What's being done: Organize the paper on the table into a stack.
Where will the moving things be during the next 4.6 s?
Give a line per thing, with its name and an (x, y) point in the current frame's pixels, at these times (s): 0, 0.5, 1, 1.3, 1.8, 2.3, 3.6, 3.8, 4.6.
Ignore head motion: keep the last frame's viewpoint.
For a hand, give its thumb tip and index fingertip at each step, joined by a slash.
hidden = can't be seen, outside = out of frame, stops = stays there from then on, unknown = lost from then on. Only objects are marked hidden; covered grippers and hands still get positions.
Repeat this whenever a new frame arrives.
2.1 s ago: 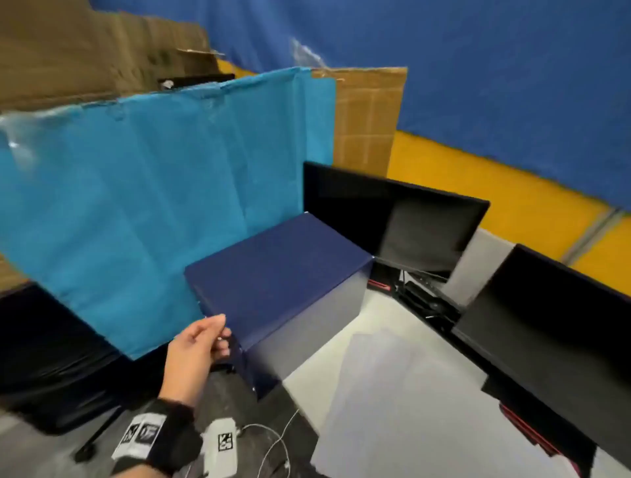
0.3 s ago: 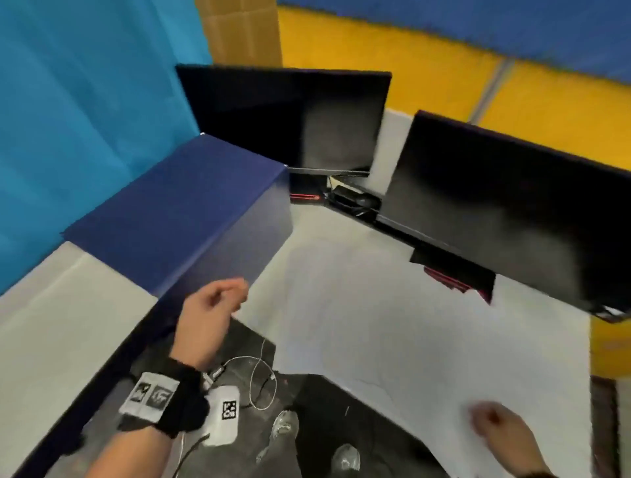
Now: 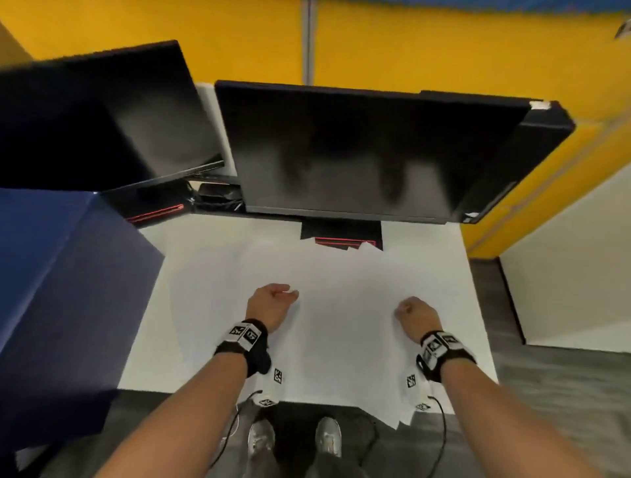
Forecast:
white paper sheets: (320, 320) (318, 310) (302, 313) (302, 314) (295, 317) (294, 318) (288, 312) (287, 312) (280, 313)
left hand: (298, 293)/(292, 291) (334, 281)/(327, 293) (341, 315)/(333, 319) (272, 293)/(243, 288) (270, 290)/(258, 287) (282, 288)/(272, 288) (268, 306)/(255, 305) (271, 302)/(262, 300) (275, 297)/(264, 292)
right hand: (397, 311)/(400, 310) (421, 283)/(439, 292) (387, 306)/(408, 298) (413, 321)/(430, 319) (398, 316)/(417, 311) (397, 295)/(414, 301) (350, 306)/(366, 298) (366, 306)/(386, 299) (337, 309)/(345, 307)

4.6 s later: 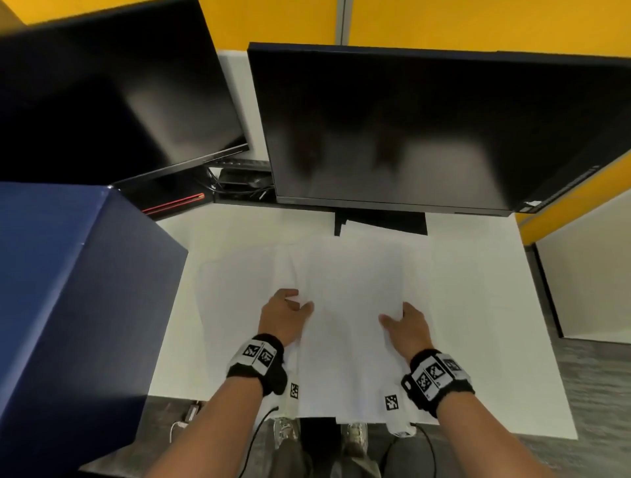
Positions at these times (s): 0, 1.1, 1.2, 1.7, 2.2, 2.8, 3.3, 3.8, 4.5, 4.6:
white paper sheets: (323, 323) (330, 333) (331, 333) (325, 334) (318, 337) (320, 343) (324, 346) (320, 336) (326, 344) (326, 345)
left hand: (313, 301)/(299, 293) (263, 298)/(244, 297) (247, 298)/(235, 298) (248, 269)/(249, 283) (256, 303)/(261, 316) (266, 362)/(267, 377) (271, 390)/(274, 393) (257, 282)/(261, 287) (269, 377)/(272, 384) (272, 380)/(277, 389)
right hand: (382, 314)/(388, 309) (388, 300)/(406, 286) (408, 299)/(435, 293) (395, 269)/(414, 275) (374, 298)/(383, 308) (370, 366)/(383, 347) (378, 376)/(391, 375) (353, 273)/(362, 274) (384, 372)/(386, 379) (386, 375)/(386, 385)

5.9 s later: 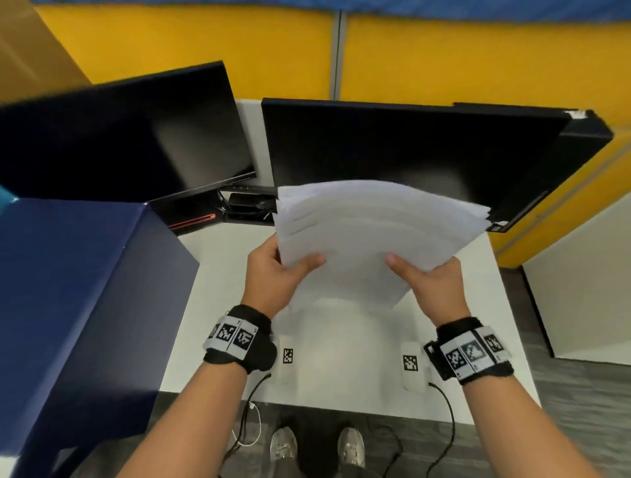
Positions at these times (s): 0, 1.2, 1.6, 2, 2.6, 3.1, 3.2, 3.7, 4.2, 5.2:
white paper sheets: (365, 239) (362, 278) (361, 275) (362, 261) (359, 268) (355, 275) (355, 274) (352, 271) (357, 256) (352, 281)
left hand: (318, 256)/(309, 240) (321, 239)/(310, 226) (312, 225)/(309, 213) (328, 258)/(317, 249) (326, 259)/(317, 244) (308, 227)/(314, 232) (311, 236)/(309, 229) (368, 245)/(351, 240) (298, 265)/(287, 263) (298, 284)/(294, 277)
right hand: (390, 259)/(403, 242) (411, 251)/(411, 250) (422, 231)/(413, 237) (396, 262)/(403, 255) (391, 272)/(402, 257) (411, 230)/(407, 238) (410, 229)/(408, 234) (365, 243)/(370, 243) (419, 268)/(424, 256) (406, 300)/(410, 293)

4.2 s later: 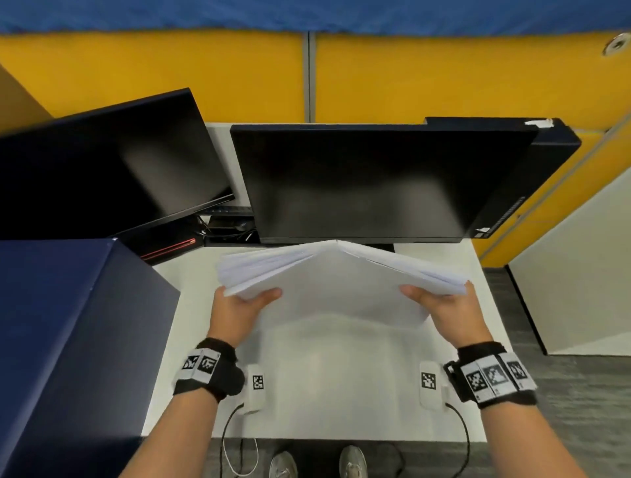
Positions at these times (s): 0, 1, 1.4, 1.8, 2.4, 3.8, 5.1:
white paper sheets: (340, 281) (337, 303) (338, 297) (335, 298) (342, 279) (340, 289) (346, 280)
left hand: (280, 293)/(269, 291) (282, 310)/(277, 304) (268, 285)/(264, 286) (266, 286)/(262, 276) (283, 291)/(274, 279) (270, 278)/(272, 277) (318, 300)/(311, 291)
right hand: (403, 290)/(407, 278) (394, 320)/(398, 312) (410, 289)/(409, 299) (415, 290)/(412, 284) (401, 293)/(409, 279) (417, 278)/(409, 291) (358, 309)/(369, 294)

